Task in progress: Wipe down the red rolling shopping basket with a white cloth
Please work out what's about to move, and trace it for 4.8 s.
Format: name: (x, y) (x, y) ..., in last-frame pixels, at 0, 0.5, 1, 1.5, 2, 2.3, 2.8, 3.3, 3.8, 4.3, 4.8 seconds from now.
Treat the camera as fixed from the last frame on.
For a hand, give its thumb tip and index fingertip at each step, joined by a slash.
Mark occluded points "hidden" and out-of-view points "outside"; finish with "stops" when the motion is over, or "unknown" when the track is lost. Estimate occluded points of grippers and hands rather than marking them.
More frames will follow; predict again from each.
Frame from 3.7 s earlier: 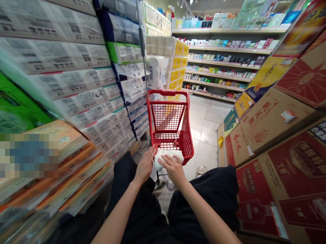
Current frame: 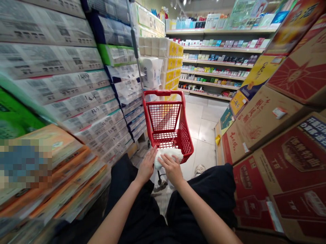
white cloth: (169, 157) (192, 152) (168, 157) (193, 150) (166, 157) (191, 152) (168, 158) (190, 153) (164, 158) (191, 153) (166, 158)
right hand: (165, 164)/(158, 159) (193, 158)/(185, 155) (163, 163)/(157, 158) (196, 157)/(188, 154) (162, 164)/(155, 160) (192, 159)/(184, 156) (164, 164)/(157, 159) (192, 160)/(183, 157) (160, 164)/(153, 160) (194, 159)/(185, 157) (161, 164)/(153, 160)

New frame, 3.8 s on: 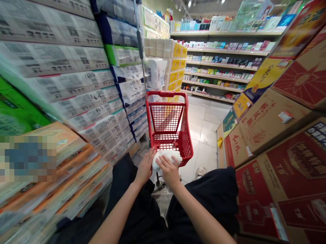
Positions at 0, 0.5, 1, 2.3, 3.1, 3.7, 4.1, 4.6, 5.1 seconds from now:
red rolling shopping basket: (168, 133) (168, 133) (168, 133) (167, 134) (167, 134) (169, 132) (171, 132) (176, 127) (182, 132)
white cloth: (167, 159) (193, 155) (168, 159) (181, 158) (166, 160) (190, 154) (184, 158) (162, 150) (162, 155)
left hand: (150, 163)/(156, 150) (148, 163)/(157, 150) (150, 163)/(156, 151) (147, 164)/(156, 151) (147, 164)/(154, 151) (149, 162)/(157, 149) (151, 155)/(152, 145) (151, 143)/(144, 135) (149, 147)/(143, 135)
right hand: (162, 165)/(155, 160) (196, 161)/(188, 159) (162, 165)/(156, 160) (182, 164)/(173, 161) (163, 166)/(155, 162) (192, 160)/(184, 158) (185, 164)/(176, 160) (159, 156)/(154, 151) (163, 163)/(154, 161)

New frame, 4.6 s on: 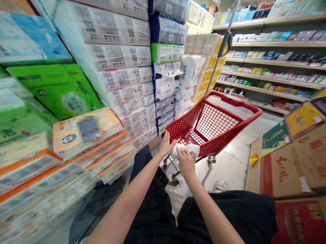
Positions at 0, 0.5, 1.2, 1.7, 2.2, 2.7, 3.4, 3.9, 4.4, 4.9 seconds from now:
red rolling shopping basket: (204, 129) (209, 137) (208, 136) (207, 135) (204, 137) (200, 136) (198, 132) (197, 133) stops
white cloth: (185, 150) (185, 155) (193, 150) (212, 147) (189, 153) (210, 147) (187, 151) (204, 146) (192, 151) (196, 150)
left hand: (174, 140)/(169, 131) (171, 143)/(168, 131) (177, 158)/(177, 145) (175, 158)/(180, 146) (169, 161)/(176, 150) (170, 162)/(175, 150) (164, 162)/(172, 149) (171, 161)/(173, 148) (166, 160)/(169, 150) (166, 159)/(170, 152)
right hand: (181, 155)/(176, 149) (184, 163)/(176, 159) (193, 156)/(184, 152) (210, 154)/(201, 148) (187, 160)/(179, 155) (207, 153)/(199, 148) (184, 159)/(176, 153) (200, 152)/(193, 146) (191, 156)/(183, 151) (192, 156)/(184, 151)

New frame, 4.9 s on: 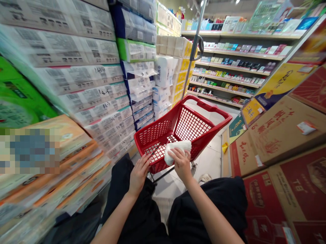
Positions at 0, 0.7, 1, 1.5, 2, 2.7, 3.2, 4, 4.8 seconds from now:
white cloth: (178, 151) (193, 143) (167, 158) (196, 141) (165, 161) (172, 156) (188, 146) (169, 159) (165, 163)
left hand: (148, 166)/(152, 158) (151, 169)/(152, 160) (150, 168)/(152, 160) (151, 169)/(153, 161) (150, 169)/(153, 162) (151, 169)/(153, 162) (150, 170)/(152, 162) (149, 172)/(151, 165) (151, 170)/(154, 164)
right hand: (175, 158)/(167, 153) (192, 149)/(184, 145) (164, 165)/(157, 161) (197, 148)/(188, 144) (159, 170)/(152, 165) (169, 164)/(161, 160) (186, 153)/(178, 150) (169, 167)/(160, 164) (160, 173)/(152, 169)

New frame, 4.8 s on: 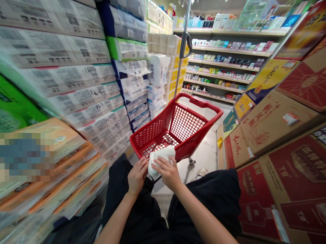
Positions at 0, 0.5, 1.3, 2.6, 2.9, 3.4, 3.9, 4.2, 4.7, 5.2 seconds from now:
white cloth: (161, 160) (189, 139) (190, 139) (168, 154) (167, 155) (180, 147) (179, 147) (190, 140) (168, 154) (183, 139)
left hand: (148, 168)/(151, 161) (149, 168)/(151, 160) (150, 167)/(152, 160) (150, 167)/(152, 160) (150, 167)/(153, 160) (151, 166)/(153, 159) (151, 167)/(154, 159) (151, 166)/(153, 159) (151, 167)/(153, 160) (145, 160)/(147, 153)
right hand: (157, 170)/(149, 166) (189, 145)/(181, 142) (189, 145)/(181, 142) (164, 163)/(158, 159) (167, 163)/(159, 161) (177, 154)/(171, 150) (180, 153)/(173, 150) (189, 148)/(181, 143) (168, 162)/(161, 159) (182, 145)/(174, 143)

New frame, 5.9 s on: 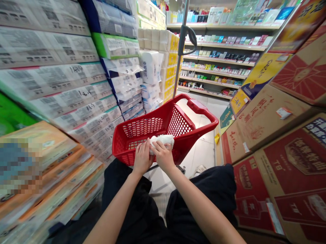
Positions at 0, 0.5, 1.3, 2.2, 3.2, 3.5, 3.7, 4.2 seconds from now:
white cloth: (161, 143) (194, 133) (175, 139) (176, 139) (175, 140) (178, 138) (202, 127) (170, 142)
left hand: (151, 153)/(149, 139) (152, 156)/(158, 144) stops
right hand: (153, 151)/(148, 146) (192, 142)/(184, 138) (169, 148)/(164, 143) (170, 146)/(164, 140) (169, 147)/(162, 141) (174, 145)/(166, 140) (197, 134)/(189, 129) (163, 149)/(157, 143)

